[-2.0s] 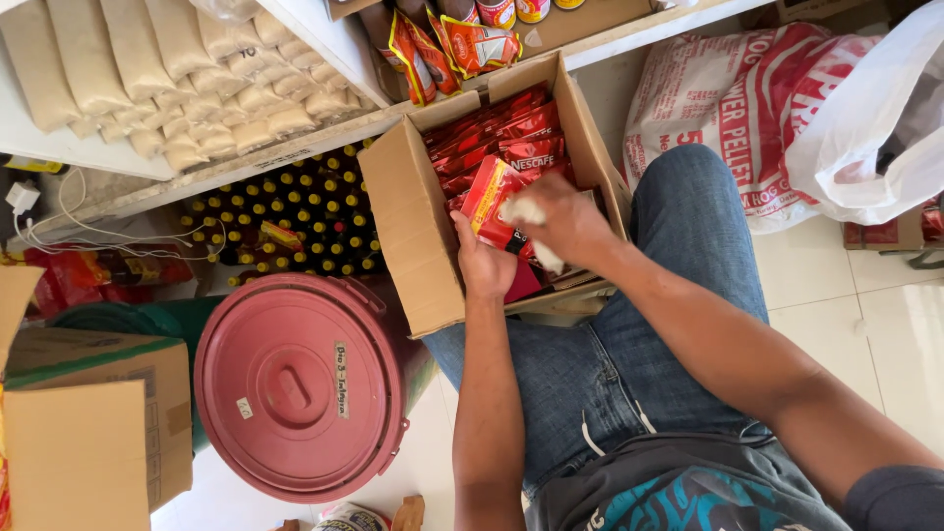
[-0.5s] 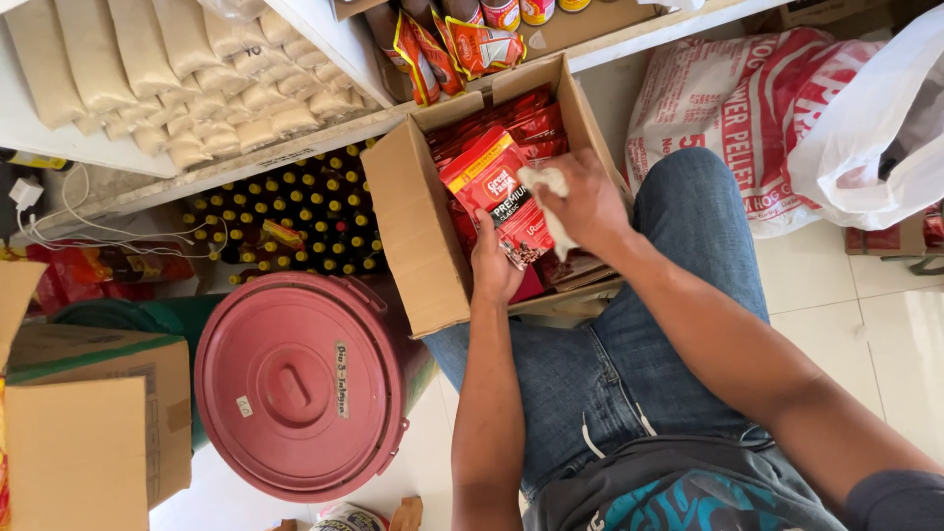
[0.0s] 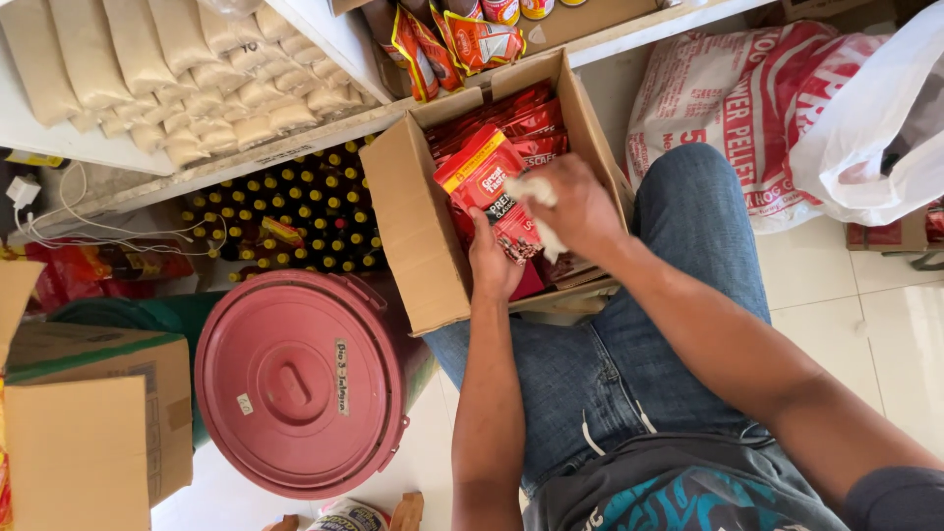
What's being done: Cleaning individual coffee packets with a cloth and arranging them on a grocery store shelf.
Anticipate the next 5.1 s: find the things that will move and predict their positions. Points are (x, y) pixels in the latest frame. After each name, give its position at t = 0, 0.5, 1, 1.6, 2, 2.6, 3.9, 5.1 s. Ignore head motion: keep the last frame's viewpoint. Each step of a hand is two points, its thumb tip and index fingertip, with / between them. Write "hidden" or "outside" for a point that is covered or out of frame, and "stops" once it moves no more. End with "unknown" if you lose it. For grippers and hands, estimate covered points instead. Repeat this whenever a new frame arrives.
white wiping cloth: (537, 204) (516, 238) (521, 237) (544, 206) (516, 245) (527, 230) (526, 239) (522, 250)
right hand: (531, 203)/(528, 179) (506, 242)/(501, 218) (513, 236)/(506, 218) (537, 204)/(542, 183) (507, 249)/(503, 227) (520, 222)/(520, 205) (523, 236)/(518, 222) (515, 255)/(511, 242)

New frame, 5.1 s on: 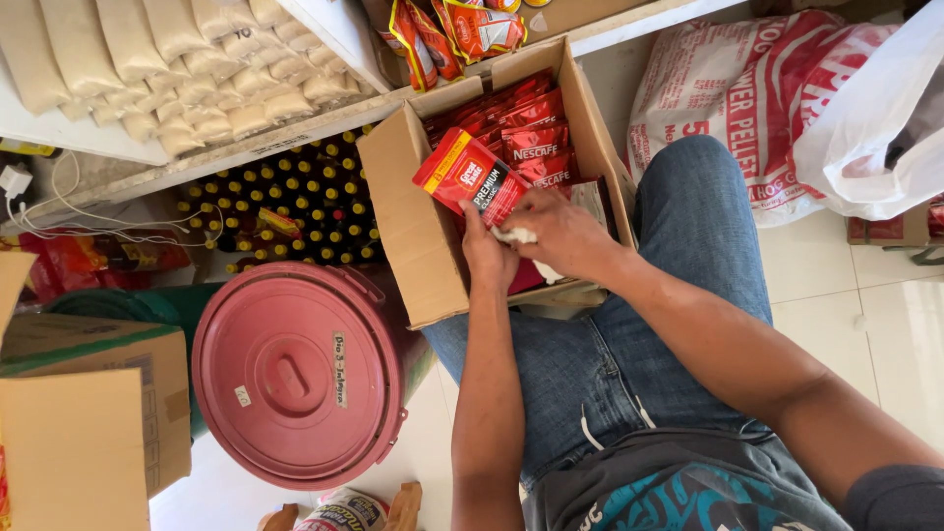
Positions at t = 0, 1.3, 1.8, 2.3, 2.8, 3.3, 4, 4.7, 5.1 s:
white wiping cloth: (522, 242) (550, 201) (548, 205) (543, 210) (536, 225) (531, 227) (528, 230) (537, 219) (546, 208)
right hand: (515, 247)/(511, 234) (542, 196)/(543, 179) (541, 202)/(542, 184) (536, 212)/(537, 197) (531, 228)/(532, 213) (530, 227)/(530, 213) (526, 232)/(526, 219) (530, 220)/(531, 206) (540, 204)/(542, 190)

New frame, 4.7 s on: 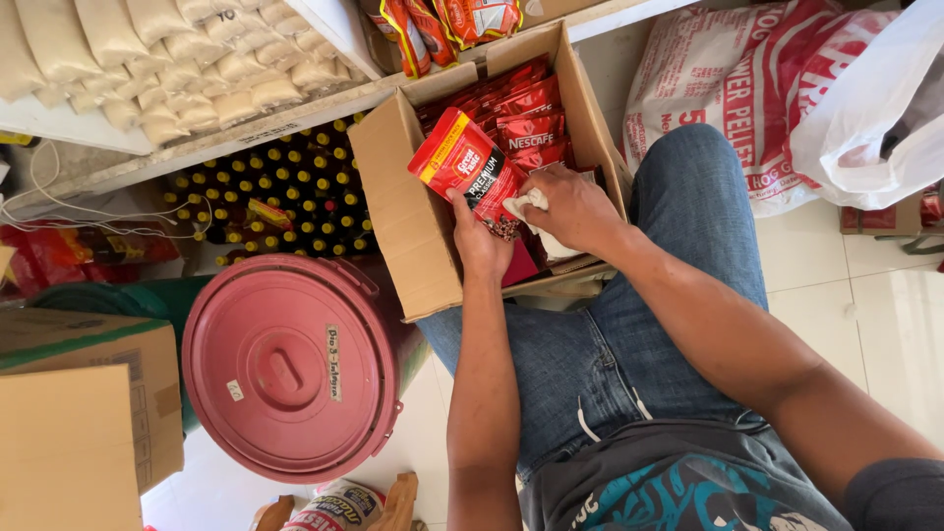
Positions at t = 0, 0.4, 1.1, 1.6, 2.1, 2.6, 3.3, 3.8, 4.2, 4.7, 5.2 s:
red Great Taste coffee packet: (469, 170) (470, 169) (468, 169) (472, 168) (470, 173) (471, 169) (486, 167) (492, 169) (504, 188) (487, 162) (525, 176)
white wiping cloth: (533, 211) (541, 200) (539, 212) (518, 243) (542, 207) (548, 191) (515, 212) (500, 208) (551, 166) (536, 170) hidden
left hand: (447, 188)/(474, 177) (447, 186)/(473, 178) (442, 184)/(480, 181) (447, 187)/(479, 181) (438, 191)/(479, 177) (440, 192)/(481, 174) (461, 182)/(507, 179) (471, 194)/(504, 188) (473, 192)/(506, 183) (474, 179)/(492, 154) (487, 194)/(487, 181)
right hand: (526, 212)/(527, 198) (536, 196)/(538, 181) (532, 205)/(530, 192) (511, 246)/(509, 227) (534, 205)/(540, 184) (542, 186)/(551, 166) (503, 212)/(500, 192) (496, 213)/(485, 182) (545, 168)/(545, 126) (496, 205)/(501, 159) (524, 142)/(528, 176)

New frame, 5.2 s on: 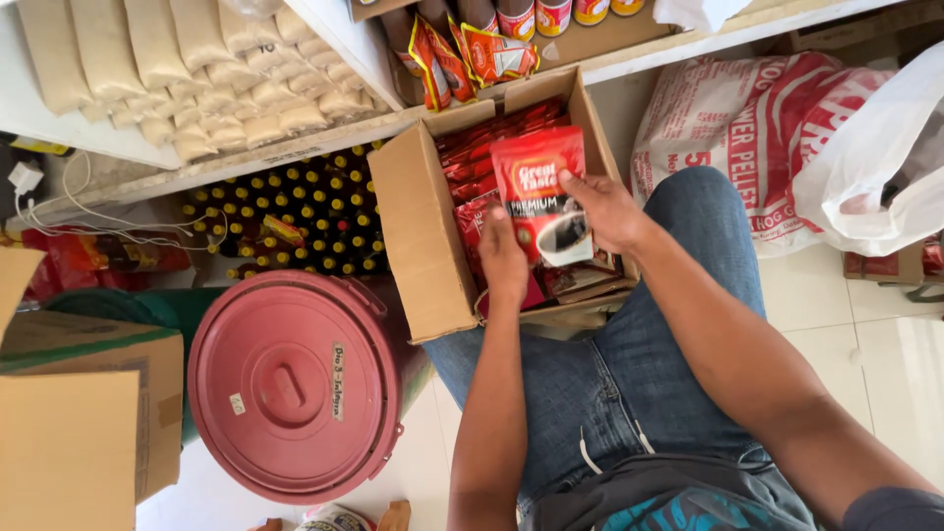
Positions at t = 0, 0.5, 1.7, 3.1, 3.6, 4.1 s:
red Great Taste coffee packet: (543, 198) (579, 195) outside outside outside outside
left hand: (505, 213)/(505, 201) (538, 217)/(544, 231) outside outside outside outside
right hand: (544, 166)/(547, 198) (612, 137)/(585, 161) outside outside outside outside

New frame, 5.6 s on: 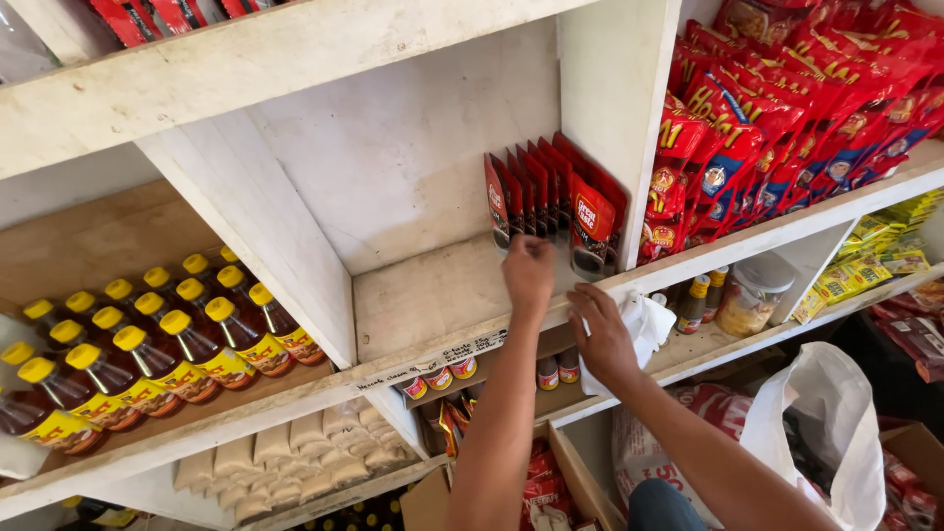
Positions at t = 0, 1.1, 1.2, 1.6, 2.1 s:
red Great Taste coffee packet: (496, 202) (511, 241) (521, 225) (562, 229) (573, 217)
left hand: (547, 247)/(543, 247) (528, 286)/(519, 290) (537, 288)/(529, 291) (563, 283)/(555, 282) (576, 276)/(565, 278)

